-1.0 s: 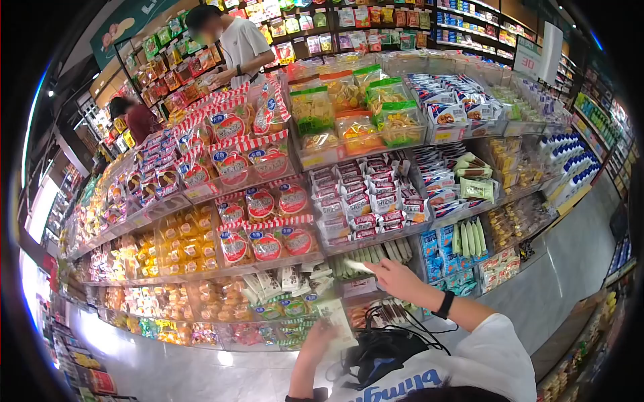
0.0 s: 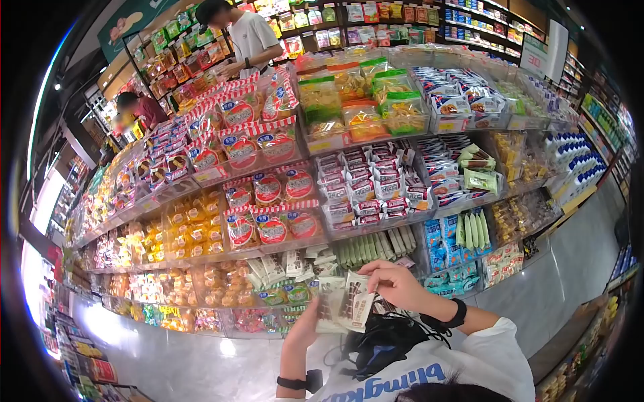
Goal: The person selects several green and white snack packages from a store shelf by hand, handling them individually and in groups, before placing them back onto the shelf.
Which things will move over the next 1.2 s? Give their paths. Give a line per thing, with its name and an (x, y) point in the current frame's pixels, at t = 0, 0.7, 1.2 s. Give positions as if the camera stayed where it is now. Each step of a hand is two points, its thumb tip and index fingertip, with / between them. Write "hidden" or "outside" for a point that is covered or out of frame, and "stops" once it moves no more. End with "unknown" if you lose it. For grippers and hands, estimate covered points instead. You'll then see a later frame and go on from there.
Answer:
bunch of green and white snack packets: (332, 305) (362, 305) (348, 287)
left hand: (319, 300)/(331, 295) (351, 325)/(351, 300) (324, 288)/(327, 277)
right hand: (377, 289)/(369, 292) (363, 309)/(351, 276) (358, 296)/(363, 281)

